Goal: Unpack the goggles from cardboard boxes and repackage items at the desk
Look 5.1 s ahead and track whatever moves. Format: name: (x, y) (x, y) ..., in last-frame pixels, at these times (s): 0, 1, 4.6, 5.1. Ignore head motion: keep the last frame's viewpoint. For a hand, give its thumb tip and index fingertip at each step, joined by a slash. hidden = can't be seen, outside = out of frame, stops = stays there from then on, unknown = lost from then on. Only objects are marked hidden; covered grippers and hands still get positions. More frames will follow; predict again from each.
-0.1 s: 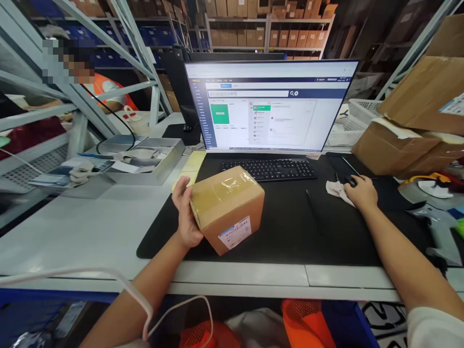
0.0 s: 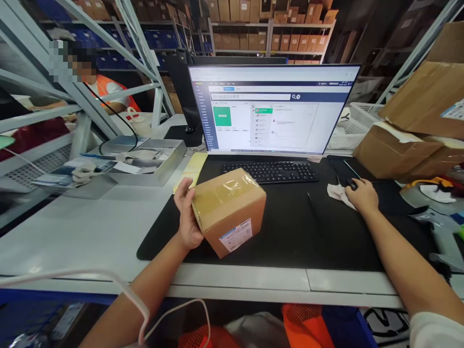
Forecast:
left hand: (201, 241)/(192, 190) (190, 217)/(186, 180) unknown

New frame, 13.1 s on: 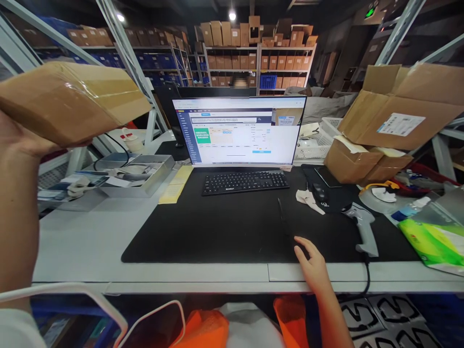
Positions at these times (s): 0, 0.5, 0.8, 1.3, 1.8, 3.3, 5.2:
small taped cardboard box: hidden hidden hidden (206, 223) (203, 220) (194, 218) (203, 223)
black utility knife: (283, 216) (283, 216) (283, 216) (283, 216) (284, 215) (242, 220) (221, 246)
right hand: (296, 247)/(293, 239) (296, 246)/(294, 239) (296, 246)/(294, 240) (286, 231)/(292, 223) (288, 223)/(292, 228) (251, 223)/(246, 216) (224, 258)/(225, 261)

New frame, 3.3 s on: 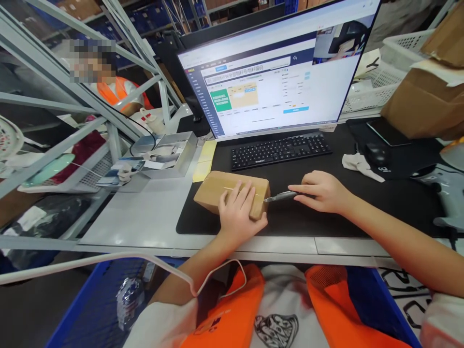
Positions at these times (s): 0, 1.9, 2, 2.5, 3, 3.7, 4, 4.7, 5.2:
small taped cardboard box: (232, 195) (239, 197) (242, 196) (240, 199) (239, 198) (239, 198) (242, 199) (266, 195) (264, 191)
black utility knife: (284, 195) (271, 226) (268, 250) (287, 223) (289, 216) (302, 191) (288, 204) (272, 195) (264, 200)
left hand: (261, 211)/(258, 189) (211, 166)/(223, 169) (219, 161)/(229, 166) (263, 229)/(250, 203) (263, 223)/(256, 207) (262, 228)/(252, 205) (216, 198)/(206, 176) (252, 220)/(261, 211) (252, 220)/(260, 212)
right hand: (296, 198)/(288, 190) (278, 239)/(276, 240) (283, 255)/(279, 252) (297, 228)/(300, 224) (297, 220)/(301, 214) (310, 196)/(315, 191) (296, 213)/(296, 217) (279, 199)/(277, 193) (271, 204)/(269, 196)

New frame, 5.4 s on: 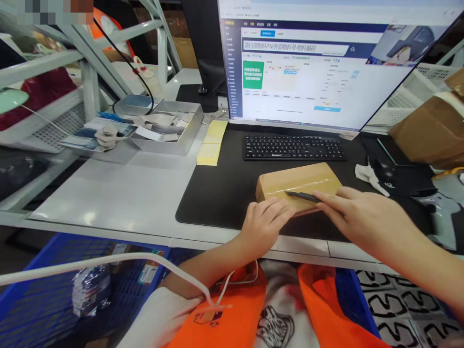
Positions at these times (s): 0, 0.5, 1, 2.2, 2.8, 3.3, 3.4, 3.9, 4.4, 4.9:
black utility knife: (305, 196) (378, 181) hidden (342, 180) stops
white translucent sleeve: hidden hidden hidden hidden (306, 184) (306, 184) (306, 184) (306, 184) (306, 184) (294, 190)
left hand: (280, 217)/(293, 210) (295, 197)/(297, 187) (300, 188)/(318, 166) (300, 185)/(321, 161) (302, 171)/(322, 154) (301, 159)/(284, 165) (300, 160)/(285, 163) (304, 212)/(297, 201) (254, 227)/(255, 216) (286, 225)/(290, 214)
right hand: (323, 205)/(315, 192) (385, 183)/(384, 187) (333, 183)/(322, 166) (334, 185)/(324, 166) (336, 185)/(325, 166) (341, 196)/(347, 186) (347, 200)/(354, 193) (358, 221)/(351, 219) (359, 187)/(355, 191) (311, 195)/(308, 183)

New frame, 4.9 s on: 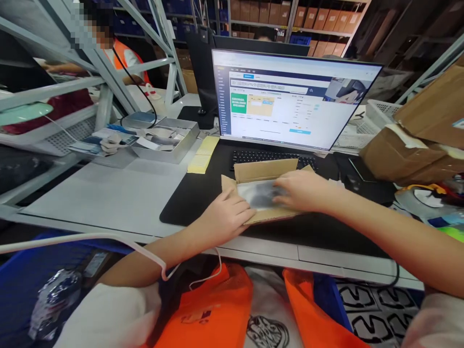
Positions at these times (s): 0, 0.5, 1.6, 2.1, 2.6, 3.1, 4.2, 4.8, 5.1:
small taped cardboard box: (268, 194) (262, 198) (213, 194) (213, 194) (213, 194) (213, 194) (213, 194) (215, 195) (216, 220)
white translucent sleeve: (262, 194) (302, 142) (302, 166) (330, 155) (355, 147) (335, 150) (199, 177) (209, 192) (228, 216)
black cloth pouch: hidden (296, 151) (291, 197) (292, 203) (301, 200) (285, 198) (281, 200) stops
left hand: (250, 221)/(255, 213) (223, 207)/(237, 204) (260, 260)/(272, 252) (296, 204)/(297, 205) (307, 188)/(308, 188) (293, 206)/(289, 186) (180, 179)/(181, 152) (228, 223)/(231, 209) (231, 235)/(232, 229)
right hand: (276, 198)/(276, 189) (308, 137)/(301, 137) (299, 158)/(299, 158) (334, 148)/(330, 147) (356, 144)/(357, 137) (340, 144)/(339, 141) (315, 172)/(307, 168) (302, 183)/(294, 179) (300, 180)/(293, 177)

